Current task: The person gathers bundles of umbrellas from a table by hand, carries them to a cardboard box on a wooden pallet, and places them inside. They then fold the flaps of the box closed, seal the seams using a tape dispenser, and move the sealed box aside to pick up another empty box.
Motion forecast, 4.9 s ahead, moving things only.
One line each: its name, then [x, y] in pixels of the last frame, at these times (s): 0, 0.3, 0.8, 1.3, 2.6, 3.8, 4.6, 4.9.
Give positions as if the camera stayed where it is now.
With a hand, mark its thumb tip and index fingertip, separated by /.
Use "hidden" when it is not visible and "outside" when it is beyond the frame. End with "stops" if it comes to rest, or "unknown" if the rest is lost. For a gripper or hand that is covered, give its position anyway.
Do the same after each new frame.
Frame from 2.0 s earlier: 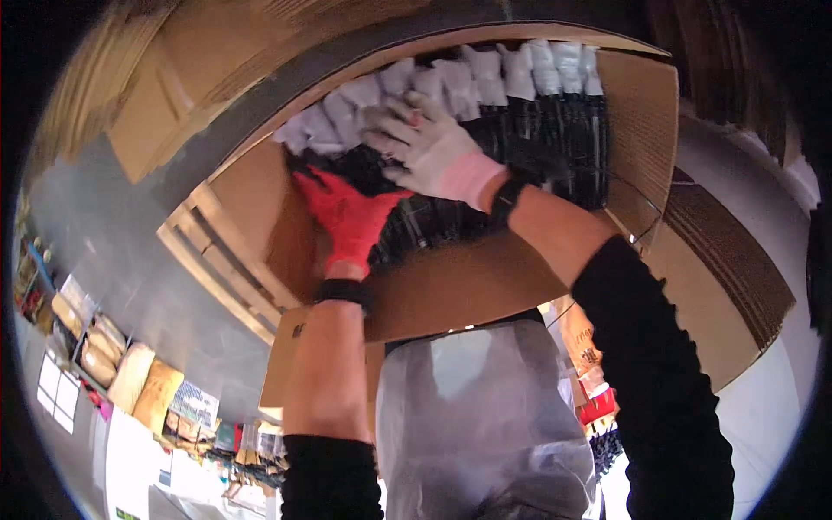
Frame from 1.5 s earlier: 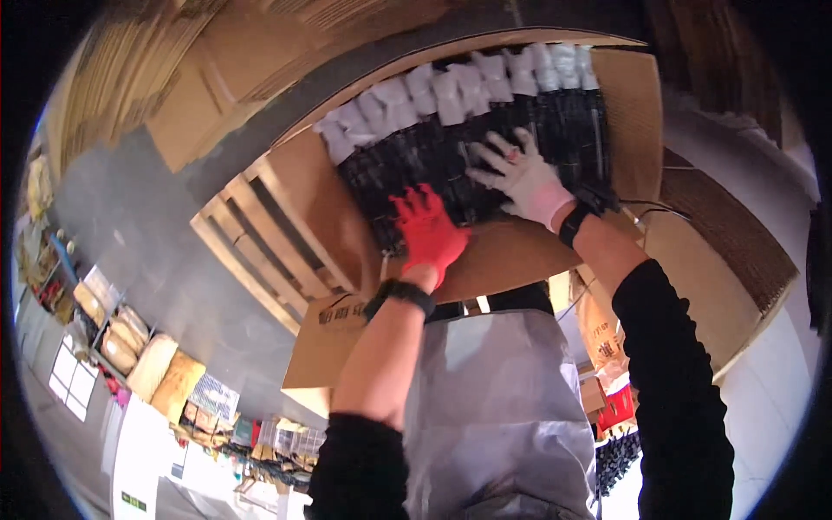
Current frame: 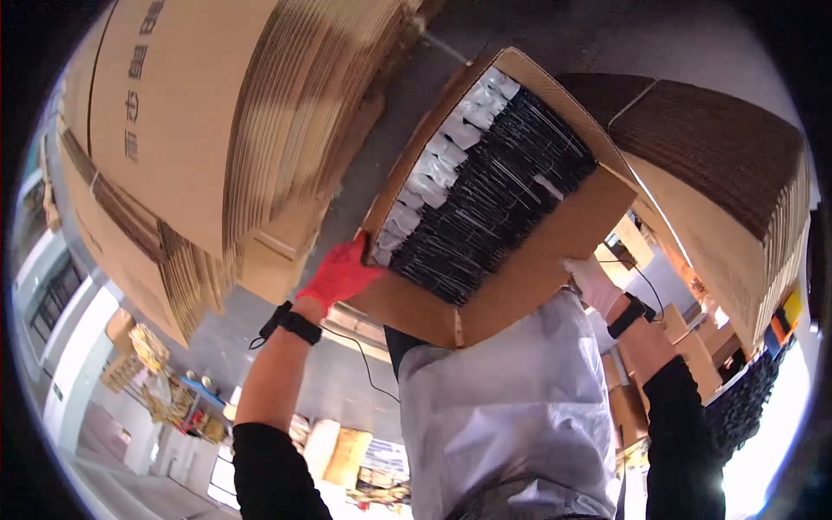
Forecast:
cardboard box of umbrellas: [484, 201] [474, 198] [465, 202] [465, 195] [474, 202] [457, 234] [448, 238] [430, 244]
bundle of black umbrellas with white wrap: [419, 279] [419, 279] [419, 279] [419, 279] [419, 279] [414, 278] [430, 311] [393, 332]
left hand: [373, 261]/[365, 236] [344, 175]/[361, 177] [372, 158]/[377, 159] [393, 121]/[393, 121] [531, 157]/[540, 121] [362, 317]/[357, 298] [369, 308]/[365, 292] [387, 331]/[398, 325]
right hand: [559, 256]/[554, 245] [586, 262]/[557, 248] [573, 235]/[548, 225] [588, 212]/[565, 197] [547, 247]/[561, 220] [423, 300]/[439, 273] [470, 326]/[438, 347] [433, 357]/[407, 367]

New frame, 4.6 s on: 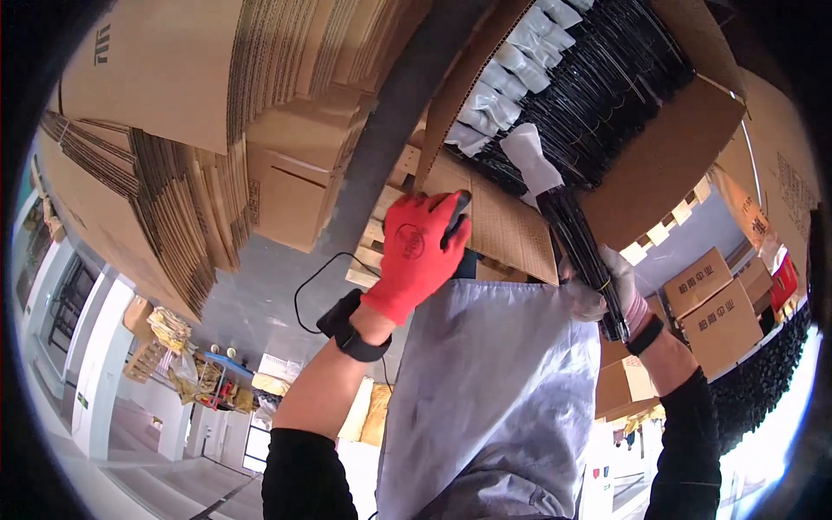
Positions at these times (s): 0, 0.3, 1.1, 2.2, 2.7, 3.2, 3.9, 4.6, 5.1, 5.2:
cardboard box of umbrellas: [578, 123] [564, 126] [564, 126] [574, 130] [577, 107] [573, 89] [565, 70] [565, 78] [564, 68] [564, 66]
bundle of black umbrellas with white wrap: [566, 221] [529, 249] [490, 216] [534, 122] [534, 122] [534, 122] hidden hidden hidden hidden
left hand: [465, 224]/[459, 201] [501, 254]/[510, 245] [405, 180]/[397, 180] [415, 150]/[410, 148] [482, 247]/[476, 223] [503, 162]/[523, 120] [514, 74]/[509, 37] [597, 39]/[617, 11] [569, 43]/[606, 26] [571, 41]/[608, 26]
right hand: [603, 245]/[562, 276] [570, 288]/[522, 307] [504, 210]/[487, 227] [511, 252]/[526, 233] [555, 159]/[570, 147] [532, 132]/[563, 109] [538, 106]/[569, 89] [541, 106]/[566, 87] [564, 68]/[598, 53] [564, 60]/[598, 47]

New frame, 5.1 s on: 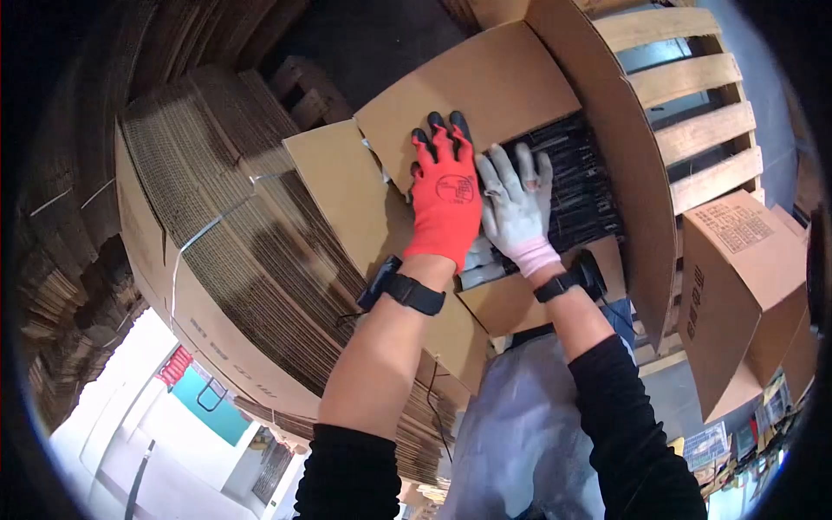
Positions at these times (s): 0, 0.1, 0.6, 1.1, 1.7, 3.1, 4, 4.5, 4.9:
cardboard box of umbrellas: [487, 195] [485, 194] [483, 188] [510, 189] [522, 177] [522, 188] [517, 190] [514, 181] [512, 190]
left hand: [466, 172]/[453, 124] [463, 171]/[453, 123] [358, 257]/[361, 240] [464, 188]/[412, 191] [491, 193]/[446, 183] [536, 180]/[499, 143] [533, 181]/[504, 146] [550, 177]/[538, 130] [544, 178]/[532, 131]
right hand: [485, 200]/[479, 157] [479, 193]/[474, 150] [467, 189]/[470, 148] [513, 180]/[497, 146] [420, 156]/[394, 118] [573, 273]/[587, 225] [581, 97]/[572, 91] [586, 113]/[572, 78] [582, 102]/[571, 98]

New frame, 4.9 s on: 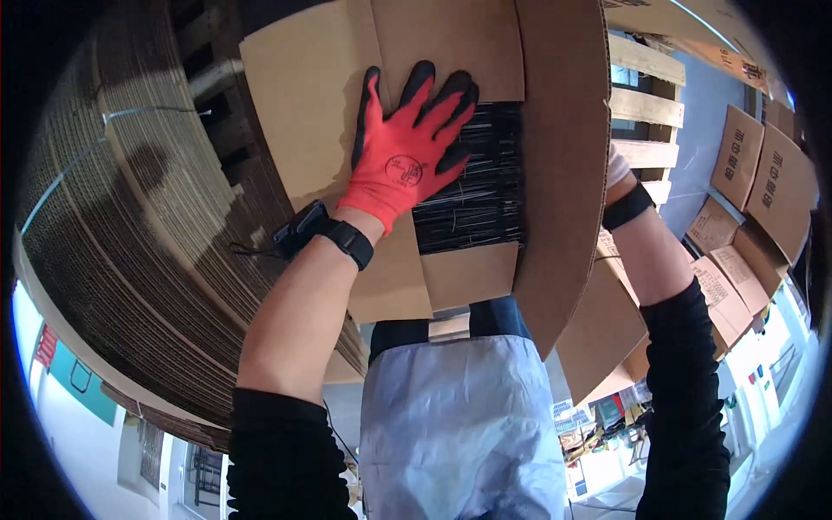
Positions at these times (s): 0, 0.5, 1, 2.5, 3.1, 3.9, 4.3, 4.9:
cardboard box of umbrellas: [422, 162] [418, 179] [418, 181] [412, 153] [415, 143] stops
left hand: [465, 158]/[469, 104] [452, 132]/[424, 73] [456, 134]/[458, 87] [445, 202]/[375, 179] [448, 220]/[397, 213] [358, 200]/[318, 225] [469, 274]/[375, 262] [368, 322]/[356, 313]
right hand: [546, 95]/[528, 84] [493, 35]/[533, 20] [478, 215]/[512, 170] [399, 132]/[353, 110] [368, 84]/[342, 115] [393, 122]/[356, 132] [416, 120]/[373, 127] [418, 124]/[368, 138]

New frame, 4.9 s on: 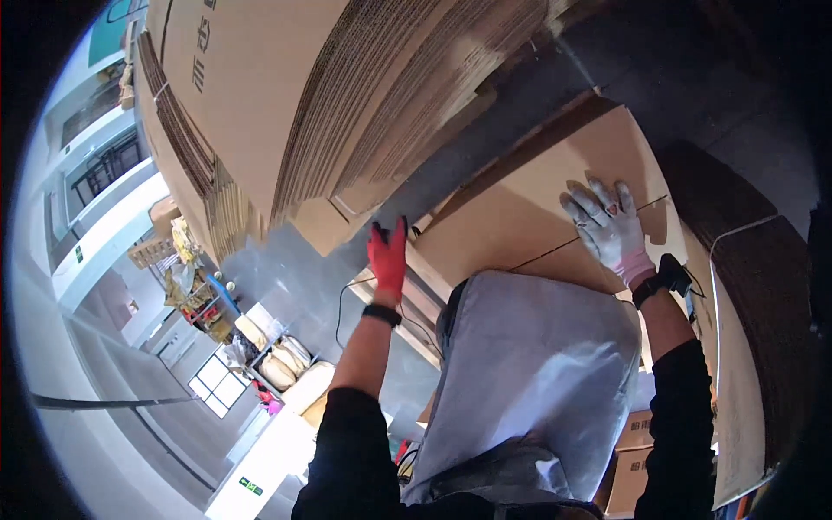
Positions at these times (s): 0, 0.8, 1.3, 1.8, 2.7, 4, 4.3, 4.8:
orange and blue tape dispenser: hidden hidden hidden [641, 468] [625, 397] [598, 361] [583, 347] [591, 337]
left hand: [394, 241]/[393, 226] [539, 253]/[556, 217] [537, 244]/[571, 210] [628, 407]/[640, 402] [550, 422]/[592, 409] [467, 146]/[458, 142] [475, 146]/[462, 135] [524, 149]/[489, 118]
right hand: [579, 221]/[558, 195] [620, 405]/[626, 389] unknown

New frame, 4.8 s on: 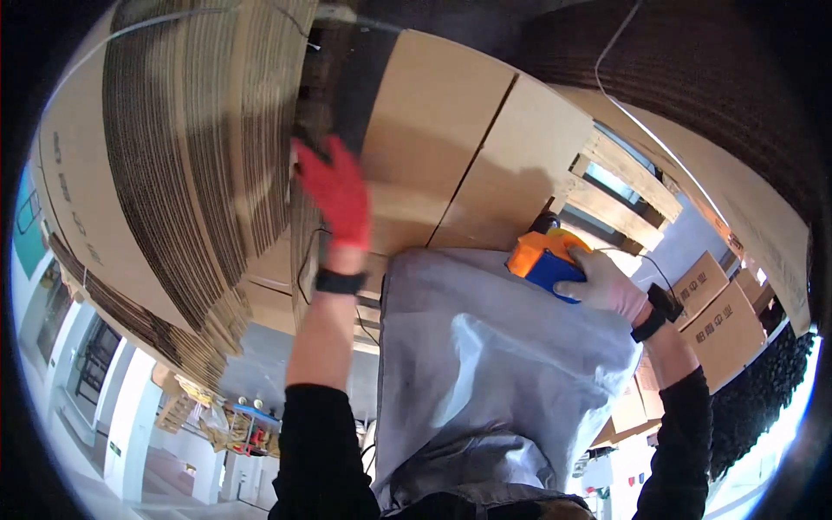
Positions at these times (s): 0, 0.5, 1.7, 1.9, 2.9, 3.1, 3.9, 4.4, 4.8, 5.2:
orange and blue tape dispenser: [549, 260] [565, 243] [541, 223] [547, 213] [604, 244] [585, 269] [443, 339] [480, 244] [473, 209] [460, 205]
left hand: [354, 137]/[313, 134] [513, 190]/[441, 191] [524, 211]/[463, 183] [540, 228]/[475, 177] [460, 198]/[378, 136] [373, 180]/[326, 162] [431, 271]/[431, 238] [526, 34]/[502, 11] [508, 45]/[498, 23] [499, 47]/[501, 8]
right hand: [561, 290]/[569, 257] [571, 266]/[577, 242] [511, 224]/[526, 218] [517, 205]/[526, 197] [599, 254]/[598, 242] [586, 290]/[586, 263] [433, 365]/[448, 318] [461, 268]/[456, 252] [457, 228]/[447, 219] [440, 233]/[442, 220]

